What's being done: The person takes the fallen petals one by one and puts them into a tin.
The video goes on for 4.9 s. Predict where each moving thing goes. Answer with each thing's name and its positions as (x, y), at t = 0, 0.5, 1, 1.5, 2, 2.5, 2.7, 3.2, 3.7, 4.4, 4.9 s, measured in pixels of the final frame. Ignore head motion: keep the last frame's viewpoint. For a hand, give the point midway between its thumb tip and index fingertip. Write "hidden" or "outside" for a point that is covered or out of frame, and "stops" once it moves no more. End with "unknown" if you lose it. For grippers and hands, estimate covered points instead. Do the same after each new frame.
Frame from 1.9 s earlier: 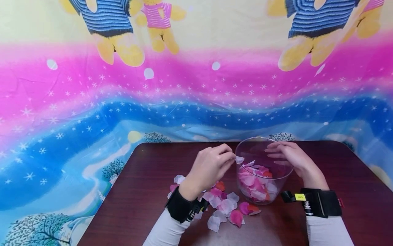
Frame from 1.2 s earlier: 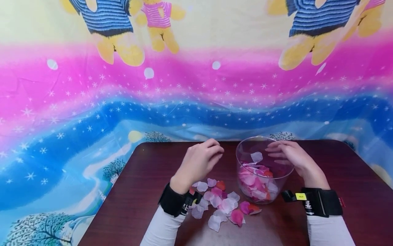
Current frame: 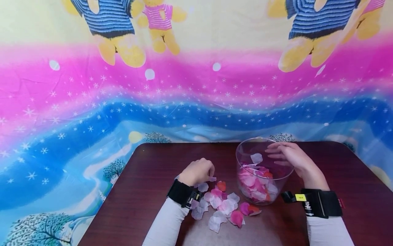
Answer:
pale pink petal: (212, 179) (233, 162) (248, 166) hidden hidden hidden hidden hidden hidden hidden hidden
red petal: (221, 186) (221, 186) (221, 186) (221, 186) (221, 186) (220, 184) (220, 184) (217, 181) (215, 158) (250, 166) hidden
left hand: (213, 180) (233, 164) (243, 163) (223, 174) (224, 188) (217, 181) (218, 182) (215, 179) (215, 159) (246, 164) (218, 154)

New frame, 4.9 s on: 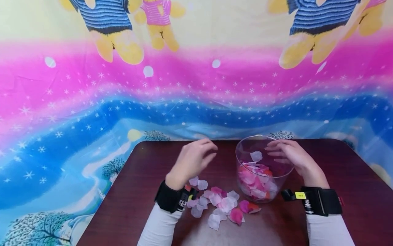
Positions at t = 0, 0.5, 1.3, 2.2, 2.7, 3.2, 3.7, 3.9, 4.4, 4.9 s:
white petal: (179, 178) (179, 178) (183, 174) (238, 157) (250, 162) (242, 159) stops
bunch of pink and red petals: (236, 216) (236, 216) (236, 216) (236, 216) (236, 216) (236, 216) (236, 216) (236, 216) (234, 203) (232, 191)
red petal: (254, 208) (254, 208) (254, 208) (254, 208) (254, 208) (254, 208) (254, 208) (254, 208) (255, 206) (238, 191)
left hand: (217, 152) (179, 162) (182, 172) (235, 157) (251, 163) (250, 156) (232, 170) (233, 196) (256, 217) (232, 193)

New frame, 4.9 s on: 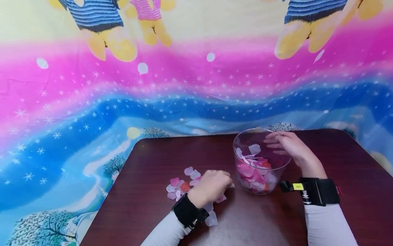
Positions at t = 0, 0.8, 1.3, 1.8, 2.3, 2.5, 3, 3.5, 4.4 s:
bunch of pink and red petals: (230, 185) (215, 150) (251, 140) (249, 138) (247, 158) stops
white petal: (211, 219) (211, 219) (211, 219) (211, 219) (211, 219) (211, 219) (211, 219) (212, 211) (237, 141)
red petal: (236, 185) (209, 164) (228, 183) stops
left hand: (231, 188) (218, 154) (254, 144) (255, 145) (239, 147) (223, 160) (207, 208) (212, 211) (235, 145)
right hand: (271, 136) (271, 137) (271, 137) (272, 137) (272, 137) (271, 137) (273, 140) (275, 144) (275, 144)

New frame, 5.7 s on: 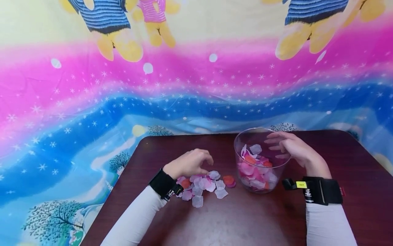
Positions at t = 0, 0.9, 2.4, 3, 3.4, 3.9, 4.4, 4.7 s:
white petal: (214, 175) (215, 169) (254, 145) hidden hidden hidden hidden hidden
left hand: (212, 170) (213, 171) (252, 148) (251, 150) (250, 149) (240, 149) (217, 178) (219, 185)

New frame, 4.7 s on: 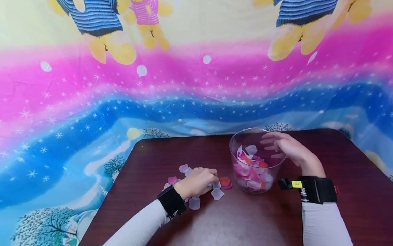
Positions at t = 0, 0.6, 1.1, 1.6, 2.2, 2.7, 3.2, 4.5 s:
white petal: (216, 185) (218, 158) (246, 146) hidden hidden hidden hidden hidden
red petal: (225, 181) (225, 181) (225, 181) (225, 181) (225, 181) (224, 180) (224, 180) (247, 146)
left hand: (215, 187) (217, 160) (245, 146) (217, 152) (218, 179) (223, 183) (224, 179) (243, 147)

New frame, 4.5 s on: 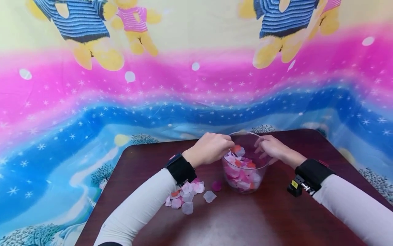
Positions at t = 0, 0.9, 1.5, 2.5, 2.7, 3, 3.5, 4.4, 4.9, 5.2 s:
magenta petal: (217, 186) (217, 186) (218, 183) (234, 154) (241, 162) hidden hidden hidden hidden hidden
white petal: (209, 196) (209, 196) (209, 196) (209, 196) (209, 196) (209, 196) (210, 196) (230, 155) hidden hidden
left hand: (232, 150) (218, 185) (219, 185) (232, 155) (225, 154) (210, 164) (212, 195) (229, 154) (215, 156) (196, 178)

